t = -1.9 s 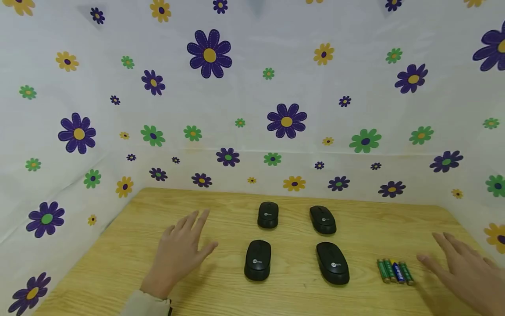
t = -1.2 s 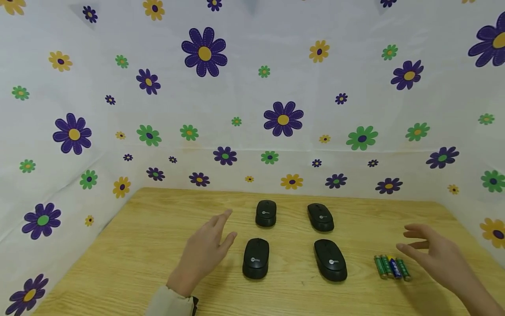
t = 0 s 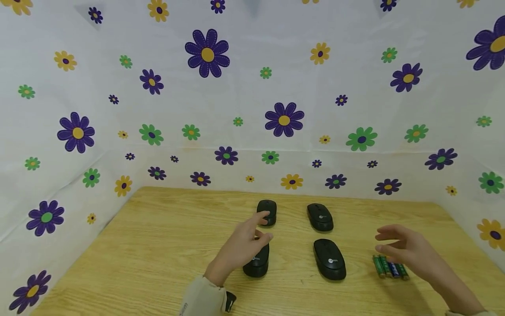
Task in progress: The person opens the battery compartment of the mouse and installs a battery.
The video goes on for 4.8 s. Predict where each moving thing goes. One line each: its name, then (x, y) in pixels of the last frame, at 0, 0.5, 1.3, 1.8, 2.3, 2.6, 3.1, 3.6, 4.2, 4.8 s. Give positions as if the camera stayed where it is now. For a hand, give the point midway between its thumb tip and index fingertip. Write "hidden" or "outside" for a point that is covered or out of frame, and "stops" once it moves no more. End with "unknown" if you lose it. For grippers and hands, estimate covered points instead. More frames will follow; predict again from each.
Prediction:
black wireless mouse: (330, 259) (330, 259) (330, 259) (330, 259) (330, 259) (330, 259) (331, 259) (328, 254) (321, 248) (312, 245)
left hand: (273, 220) (289, 226) (308, 237) (313, 243) (318, 249) (320, 249) (321, 252) (318, 249) (312, 241) (302, 237)
right hand: (374, 235) (366, 236) (353, 239) (349, 243) (342, 246) (340, 247) (338, 250) (335, 247) (331, 243) (320, 241)

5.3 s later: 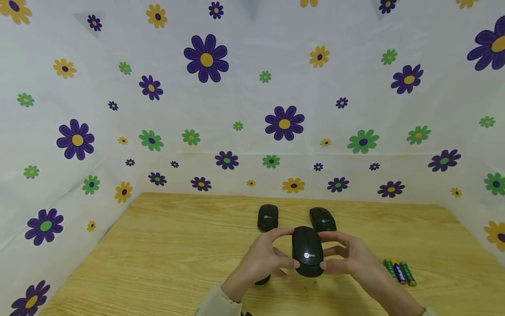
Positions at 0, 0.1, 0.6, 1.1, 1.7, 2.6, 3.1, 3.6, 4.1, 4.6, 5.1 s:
left hand: (298, 244) (297, 245) (295, 244) (293, 247) (294, 245) (300, 243) (301, 237) (306, 244) stops
right hand: (318, 246) (317, 246) (316, 246) (317, 248) (316, 249) (312, 246) (313, 233) (308, 235) stops

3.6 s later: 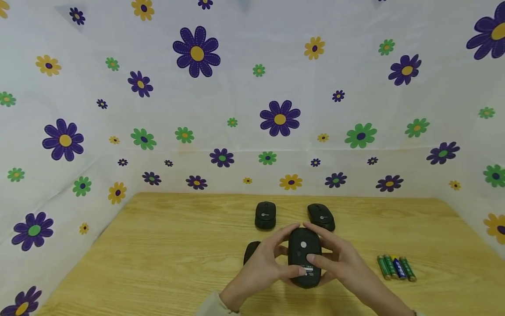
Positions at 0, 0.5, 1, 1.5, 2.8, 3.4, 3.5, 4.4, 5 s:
black battery cover: (312, 241) (312, 243) (313, 241) (314, 239) (321, 220) (334, 222) (335, 223) (339, 233) (339, 248)
right hand: (305, 233) (305, 236) (306, 236) (306, 234) (319, 215) (333, 214) (334, 215) (336, 229) (337, 243)

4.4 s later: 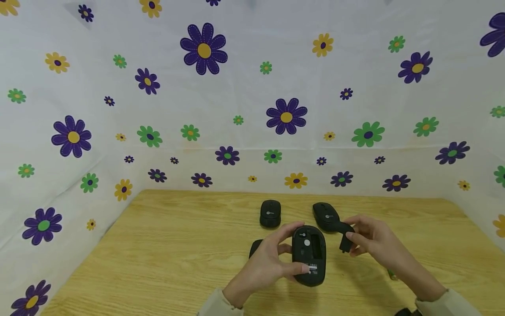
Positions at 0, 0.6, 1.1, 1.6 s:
black battery cover: (346, 233) (345, 247) (343, 254) hidden
right hand: (343, 228) (343, 243) (342, 249) unknown

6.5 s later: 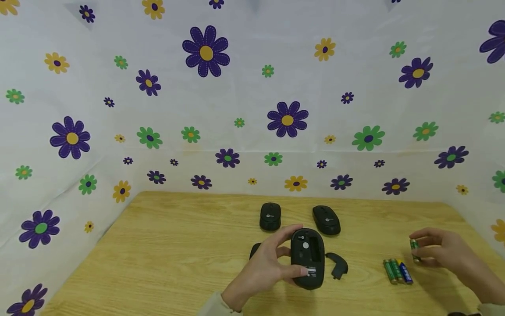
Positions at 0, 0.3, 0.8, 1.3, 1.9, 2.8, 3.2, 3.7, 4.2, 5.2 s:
green AA battery: hidden (411, 248) (401, 239) (390, 236) (381, 232) (358, 227) (350, 229) (341, 232) (332, 235) (318, 243)

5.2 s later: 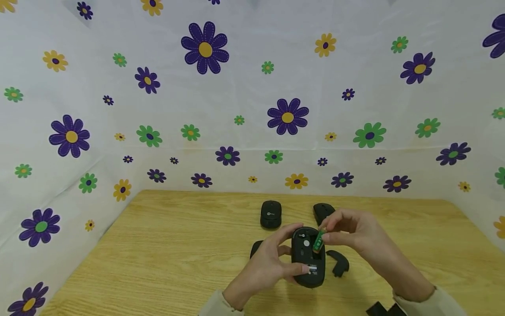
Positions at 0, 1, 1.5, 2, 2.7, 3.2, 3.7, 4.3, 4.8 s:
green AA battery: (319, 241) (315, 246) (315, 246) (316, 246) (316, 248) (316, 248) (317, 249) (318, 251) (321, 252)
right hand: (321, 231) (319, 232) (320, 231) (314, 228) (308, 231) (308, 232) (309, 233) (309, 236) (313, 236)

